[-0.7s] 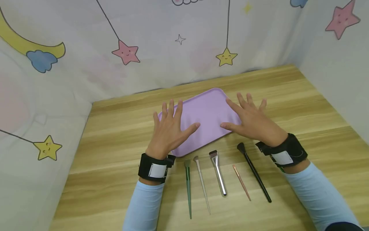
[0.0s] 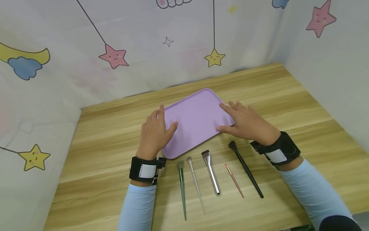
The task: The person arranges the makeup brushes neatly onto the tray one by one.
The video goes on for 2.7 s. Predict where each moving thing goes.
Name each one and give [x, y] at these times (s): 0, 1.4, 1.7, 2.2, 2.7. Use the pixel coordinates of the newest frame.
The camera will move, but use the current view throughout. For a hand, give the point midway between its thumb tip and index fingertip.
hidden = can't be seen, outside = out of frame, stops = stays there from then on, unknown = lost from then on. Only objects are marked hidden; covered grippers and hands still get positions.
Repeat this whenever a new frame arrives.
left hand: [166, 114] [153, 130] [153, 131] [154, 129] [154, 126]
right hand: [216, 117] [223, 130] [224, 135] [231, 144] [233, 147]

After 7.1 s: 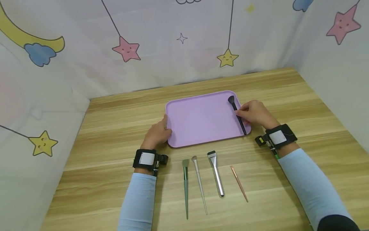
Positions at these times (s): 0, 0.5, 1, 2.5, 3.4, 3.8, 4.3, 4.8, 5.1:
right hand: [233, 114] [233, 113] [234, 119] [230, 124] [228, 132] [228, 138] [228, 145] [228, 148] [228, 151]

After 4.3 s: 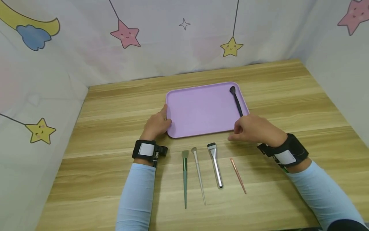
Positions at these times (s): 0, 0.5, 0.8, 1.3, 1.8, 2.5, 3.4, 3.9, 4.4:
small rose-gold makeup brush: [238, 176] [238, 176] [238, 176] [238, 176] [238, 176] [241, 170] [236, 158] [234, 148] [231, 137]
right hand: [229, 138] [228, 142] [228, 145] [230, 151] [231, 158] [233, 157] [233, 153] [228, 145] [225, 137]

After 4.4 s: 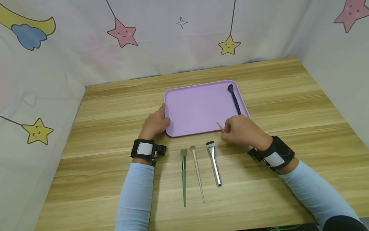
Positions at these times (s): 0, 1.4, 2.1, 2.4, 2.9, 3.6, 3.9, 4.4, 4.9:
small rose-gold makeup brush: [229, 135] [231, 122] [232, 114] [231, 115] [229, 116] [226, 114] stops
right hand: [223, 136] [225, 120] [226, 113] [224, 113] [224, 115] [223, 117] [223, 117] [222, 118] [220, 120]

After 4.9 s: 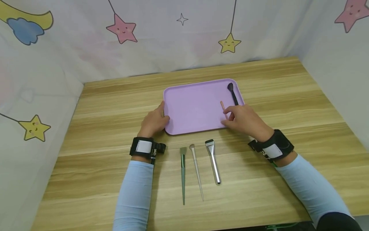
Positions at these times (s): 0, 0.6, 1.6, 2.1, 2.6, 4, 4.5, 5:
right hand: [220, 119] [218, 123] [216, 130] [215, 133] [214, 139] [214, 150] [212, 155] [212, 158]

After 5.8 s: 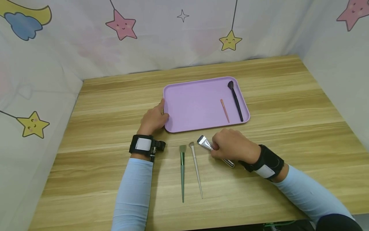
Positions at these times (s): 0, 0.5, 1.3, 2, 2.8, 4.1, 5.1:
wide silver makeup brush: [216, 152] [214, 144] [213, 137] [215, 129] [215, 124] [213, 116] [211, 111]
right hand: [214, 151] [210, 145] [209, 137] [211, 128] [210, 123] [209, 115] [207, 111]

